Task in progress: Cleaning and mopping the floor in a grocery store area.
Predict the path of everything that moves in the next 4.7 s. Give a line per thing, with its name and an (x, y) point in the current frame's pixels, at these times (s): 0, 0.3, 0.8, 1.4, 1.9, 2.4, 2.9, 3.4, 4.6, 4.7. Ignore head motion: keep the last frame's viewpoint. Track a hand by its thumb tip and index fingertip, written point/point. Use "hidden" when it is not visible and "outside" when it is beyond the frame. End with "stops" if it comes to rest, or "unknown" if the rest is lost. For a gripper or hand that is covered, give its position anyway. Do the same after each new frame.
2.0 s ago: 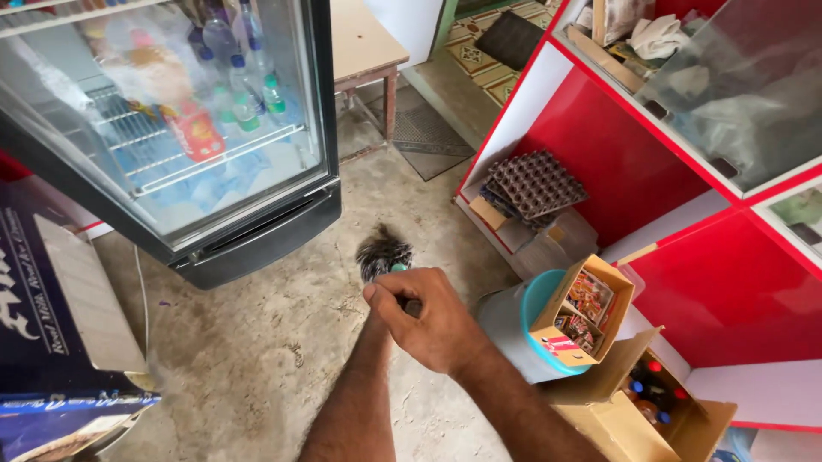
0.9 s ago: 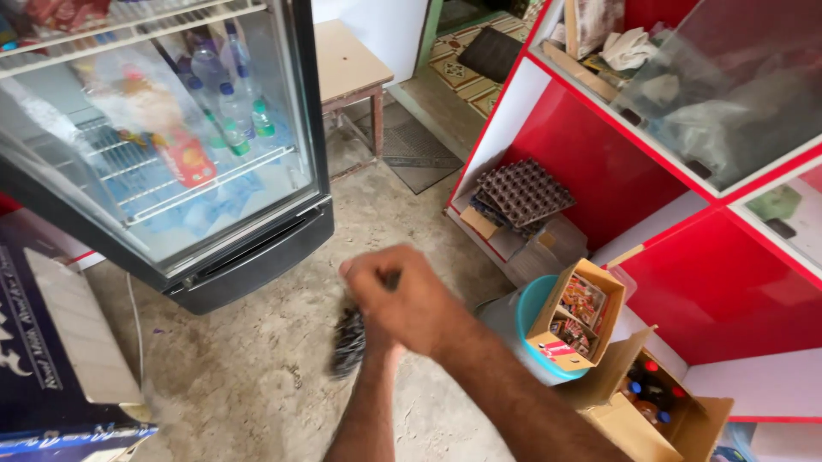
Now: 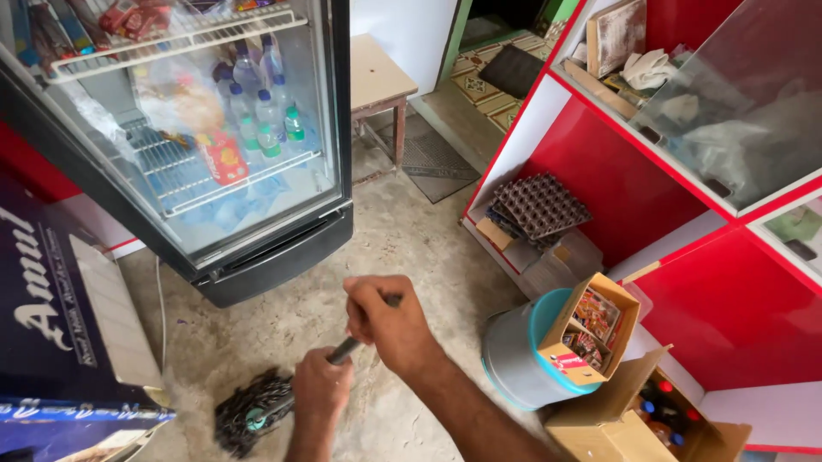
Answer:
black string mop with grey handle: (285, 395) (376, 356) (431, 340) (350, 422) (526, 373) (376, 453) outside outside outside outside
left hand: (349, 358)/(343, 366) (427, 317)/(421, 321) (450, 323)/(431, 332) (396, 359)/(392, 372) (529, 309)/(518, 299) (441, 375)/(430, 388) (406, 412)/(388, 439) (370, 414)/(346, 454) (337, 458)/(337, 442) (340, 460)/(337, 441)
right hand: (349, 283)/(360, 321) (390, 290)/(400, 320) (421, 259)/(439, 302) (398, 270)/(413, 312) (510, 287)/(529, 325) (468, 306)/(471, 345) (305, 408)/(329, 424) (237, 424)/(265, 452) outside outside

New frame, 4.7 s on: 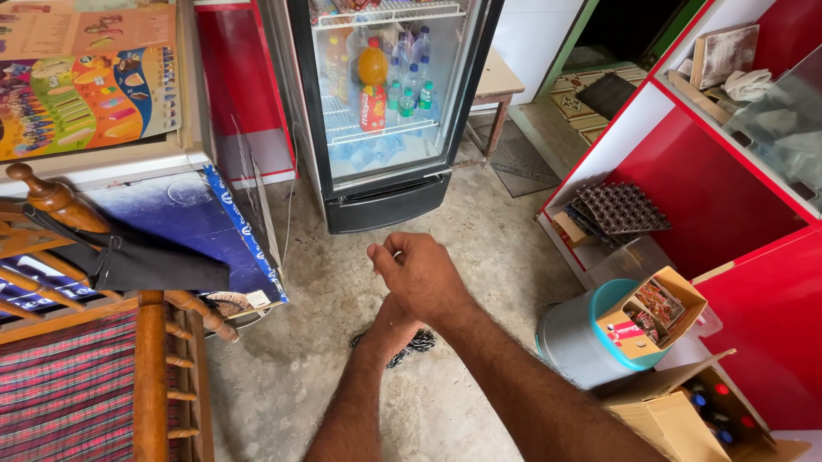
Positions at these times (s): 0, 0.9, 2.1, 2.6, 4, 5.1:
black string mop with grey handle: (415, 341) (421, 345) (456, 347) (439, 348) (414, 303) (297, 224)
left hand: (443, 304)/(438, 298) (451, 298)/(443, 278) (479, 298)/(462, 278) (464, 294)/(458, 291) (423, 237)/(419, 226) (347, 208)/(342, 221)
right hand: (372, 250)/(382, 275) (378, 259)/(392, 282) (417, 262)/(427, 275) (409, 256)/(420, 275) (360, 179)/(378, 200) (325, 169)/(341, 187)

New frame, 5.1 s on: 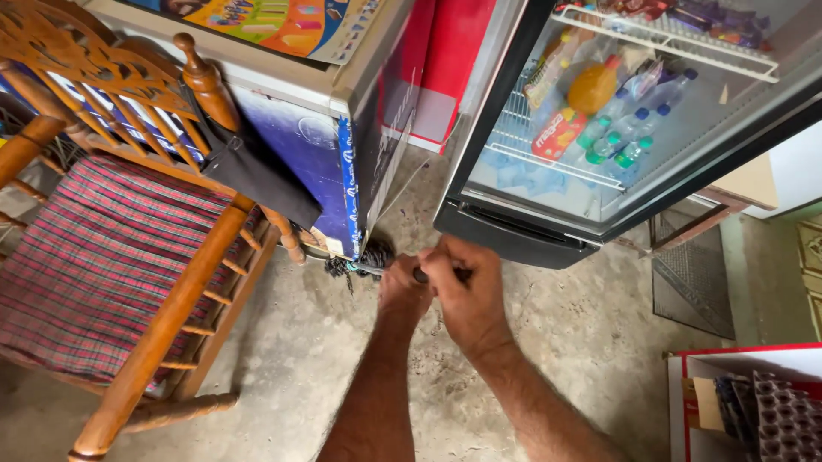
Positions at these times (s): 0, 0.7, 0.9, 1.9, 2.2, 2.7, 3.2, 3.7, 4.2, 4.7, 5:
black string mop with grey handle: (372, 269) (315, 318) (260, 352) (245, 377) (288, 304) (257, 317) (285, 312) (283, 297) (312, 294) (298, 273) (291, 277)
left hand: (439, 268)/(426, 275) (390, 295)/(382, 297) (340, 325)/(326, 330) (322, 335)/(321, 347) (359, 275)/(357, 287) (327, 309)/(320, 317) (367, 277)/(360, 293) (352, 264)/(348, 265) (374, 279)/(375, 282) (355, 296)/(347, 294) (362, 295)/(347, 303)
right hand: (427, 252)/(433, 281) (422, 234)/(415, 263) (348, 273)/(349, 312) (337, 291)/(340, 321) (372, 240)/(374, 273) (330, 284)/(324, 311) (373, 239)/(369, 272) (346, 251)/(352, 251) (397, 275)/(403, 275) (391, 306)/(388, 294) (383, 303)/(387, 304)

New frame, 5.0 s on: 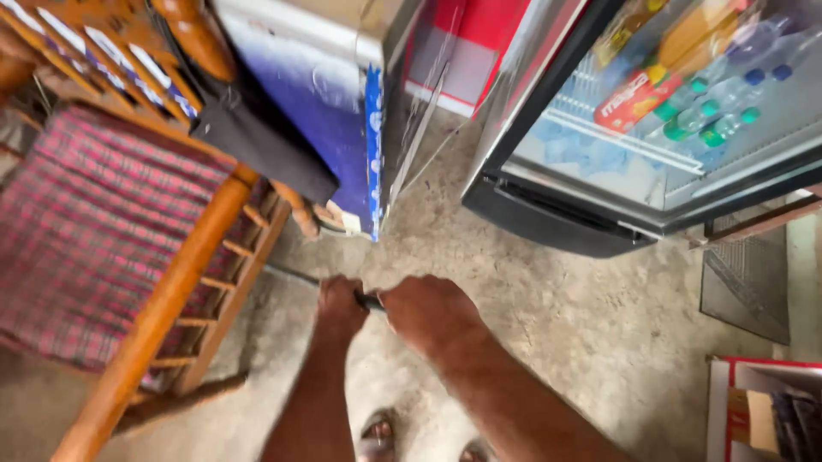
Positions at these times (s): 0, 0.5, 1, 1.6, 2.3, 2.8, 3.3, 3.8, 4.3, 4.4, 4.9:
black string mop with grey handle: (298, 277) (298, 295) (290, 281) (300, 263) (260, 343) (295, 265) (262, 342) (289, 263) (249, 335) (249, 333) (299, 246)
left hand: (377, 296)/(360, 304) (377, 282)/(362, 298) (367, 284)/(346, 301) (370, 268)/(357, 276) (336, 327)/(325, 338) (364, 280)/(350, 284) (325, 337)/(315, 342) (347, 292)/(333, 291) (317, 329)/(301, 342) (317, 324)/(301, 331) (362, 271)/(345, 270)
right hand: (403, 318)/(407, 318) (411, 301)/(409, 303) (407, 317)/(401, 305) (414, 312)/(407, 285) (386, 340)/(368, 321) (402, 318)/(412, 300) (375, 348)/(375, 334) (371, 325)/(392, 329) (358, 348)/(366, 341) (359, 337)/(370, 332) (398, 317)/(416, 311)

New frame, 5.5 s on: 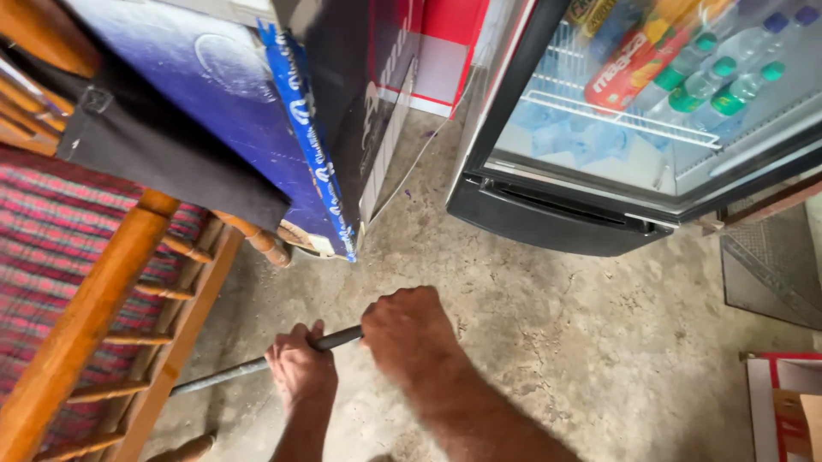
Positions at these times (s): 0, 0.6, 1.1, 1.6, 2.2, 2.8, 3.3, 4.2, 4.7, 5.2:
black string mop with grey handle: (247, 368) (262, 337) (262, 323) (267, 395) (317, 296) (320, 390) (345, 386) (331, 373) (318, 383) (289, 383)
left hand: (319, 325)/(314, 343) (351, 325)/(331, 340) (336, 299)/(321, 322) (359, 364)/(340, 385) (384, 304)/(377, 309) (416, 333)/(397, 357) (423, 348)/(418, 352) (404, 361)/(400, 358) (410, 364)/(408, 354) (402, 369)/(402, 361)
right hand: (386, 346)/(408, 336) (380, 350)/(420, 351) (397, 356)/(403, 346) (400, 396)/(427, 385) (447, 357)/(449, 352) (506, 401)/(509, 389) (519, 382)/(534, 370) (502, 448)/(506, 437) (451, 460)/(463, 455) outside/(432, 455)

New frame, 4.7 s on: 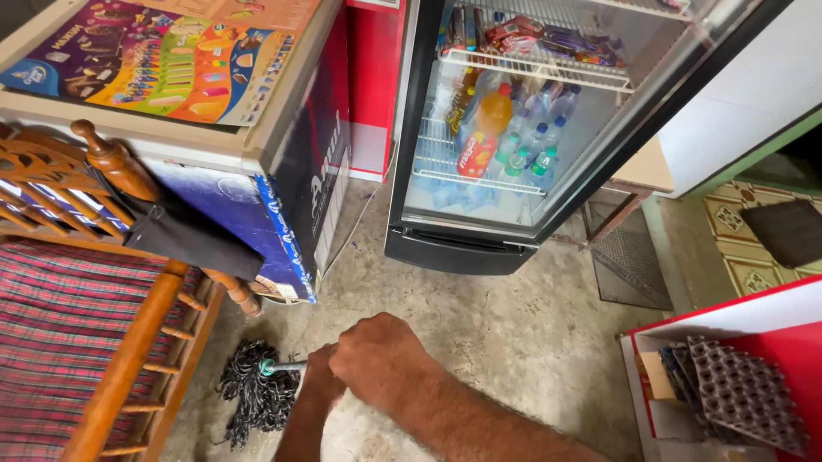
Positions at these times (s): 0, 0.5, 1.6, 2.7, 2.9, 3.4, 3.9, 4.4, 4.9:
black string mop with grey handle: (285, 366) (265, 367) (286, 344) (236, 368) (245, 361) (240, 366) (255, 372) (264, 377) (262, 376)
left hand: (354, 356)/(353, 350) (348, 358)/(348, 354) (365, 344)/(360, 343) (332, 343)/(327, 330) (339, 333)/(337, 330) (318, 347)/(304, 316) (322, 352)/(306, 328) (327, 343)/(305, 317) (326, 345)/(301, 321)
right hand: (366, 379)/(373, 374) (349, 379)/(353, 374) (352, 372)/(363, 365) (309, 350)/(314, 347) (307, 343)/(312, 341) (279, 369)/(286, 351) (291, 367)/(294, 351) (295, 375)/(302, 353) (289, 357)/(299, 344)

